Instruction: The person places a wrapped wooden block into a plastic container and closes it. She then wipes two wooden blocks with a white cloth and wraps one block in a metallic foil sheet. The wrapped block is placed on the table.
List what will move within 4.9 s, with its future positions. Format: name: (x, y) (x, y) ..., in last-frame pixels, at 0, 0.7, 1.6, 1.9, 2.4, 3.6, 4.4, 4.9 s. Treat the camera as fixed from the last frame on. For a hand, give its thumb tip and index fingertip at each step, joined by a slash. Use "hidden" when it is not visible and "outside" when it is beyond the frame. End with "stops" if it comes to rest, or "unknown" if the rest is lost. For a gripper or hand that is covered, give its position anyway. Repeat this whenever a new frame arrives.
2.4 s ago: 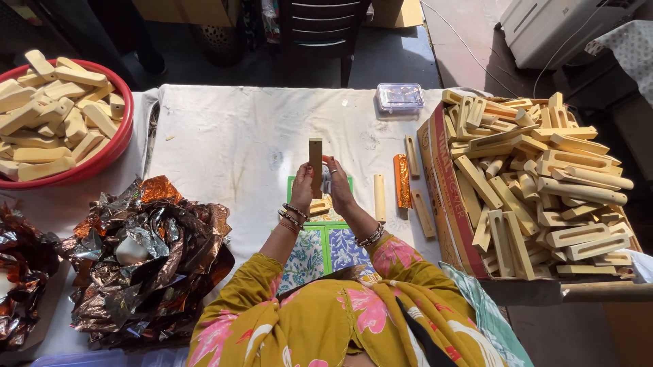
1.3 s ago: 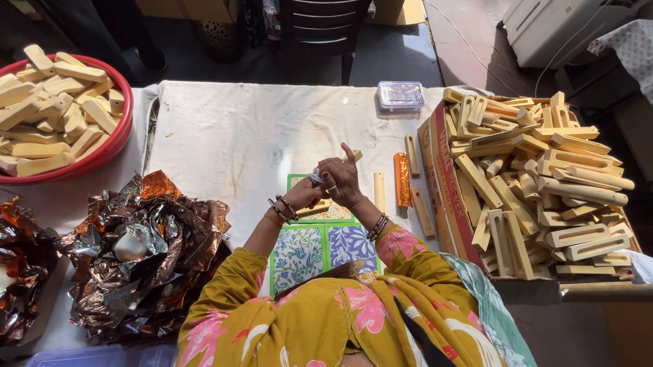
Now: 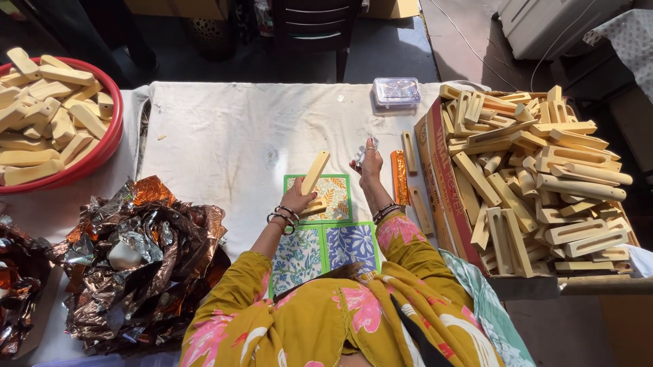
wooden block: (314, 173) (296, 186) stops
wooden block: (311, 207) (304, 200) (324, 170) (332, 179) (329, 170) (314, 202) (336, 184) (325, 176)
white cloth: (365, 153) (341, 188) (328, 182) (348, 156) (314, 183) (321, 191) (320, 176) (332, 174)
left hand: (316, 194)/(307, 181) (292, 212)/(287, 203) (315, 179)/(316, 171) (329, 186)/(328, 175) (317, 176)/(321, 177) (301, 198)/(309, 171) (330, 212)/(322, 190) (323, 209)/(314, 189)
right hand: (370, 139)/(363, 147) (347, 194)/(346, 185) (329, 174)/(316, 177) (344, 147)/(334, 156) (320, 180)/(328, 159) (319, 208)/(327, 206) (326, 176)/(326, 173) (325, 175)/(317, 181)

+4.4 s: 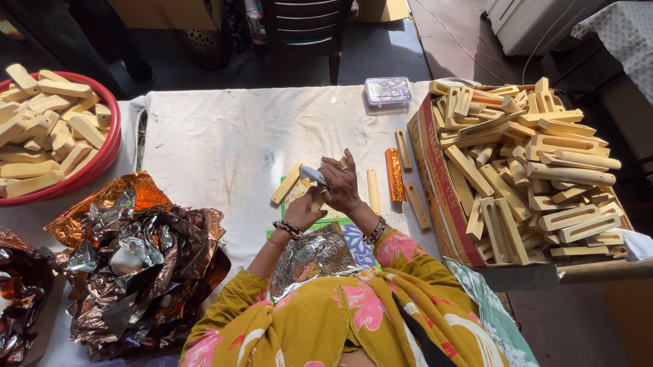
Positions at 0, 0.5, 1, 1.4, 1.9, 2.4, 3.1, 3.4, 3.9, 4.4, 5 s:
wooden block: (329, 182) (318, 176) (328, 182) (319, 163) (305, 189) (314, 196) (311, 176) (308, 172) (314, 189) (317, 177) (312, 209)
white cloth: (313, 175) (326, 175) (357, 151) (325, 160) (328, 174) (312, 171) (327, 164) (327, 172) (314, 160) (328, 175) (312, 205)
left hand: (326, 212)/(317, 192) (319, 210)/(309, 190) (323, 210)/(316, 187) (310, 197)/(306, 170) (289, 201)/(286, 184) (316, 208)/(307, 198) (318, 196)/(314, 195) (291, 173)/(313, 187) (308, 185)/(309, 194) (313, 194)/(307, 188) (307, 212)/(312, 181)
right hand: (319, 176)/(318, 173) (319, 176)/(312, 182) (359, 142)/(344, 149) (315, 172)/(321, 166) (323, 201)/(329, 191) (309, 180)/(315, 178) (316, 163)/(315, 176) (318, 172)/(324, 162) (306, 171)/(310, 162) (322, 170)/(312, 177) (312, 220)/(316, 209)

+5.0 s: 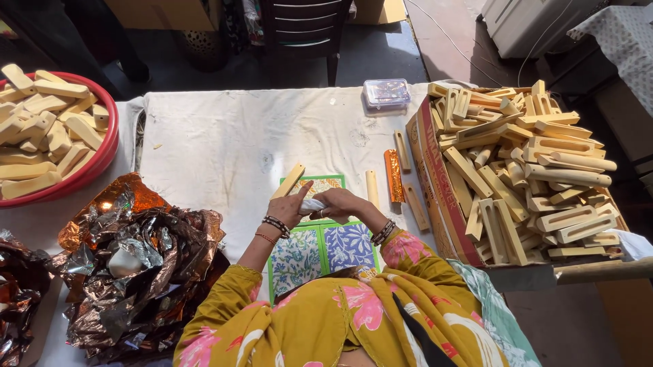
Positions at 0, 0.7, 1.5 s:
wooden block: (311, 209) (286, 189) (276, 178)
white cloth: (312, 205) (353, 200) (353, 200)
left hand: (307, 211)/(312, 181) (288, 199)/(286, 206) (280, 184)/(267, 182)
right hand: (312, 220)/(315, 209) (319, 249)/(321, 235) (332, 224)/(331, 207)

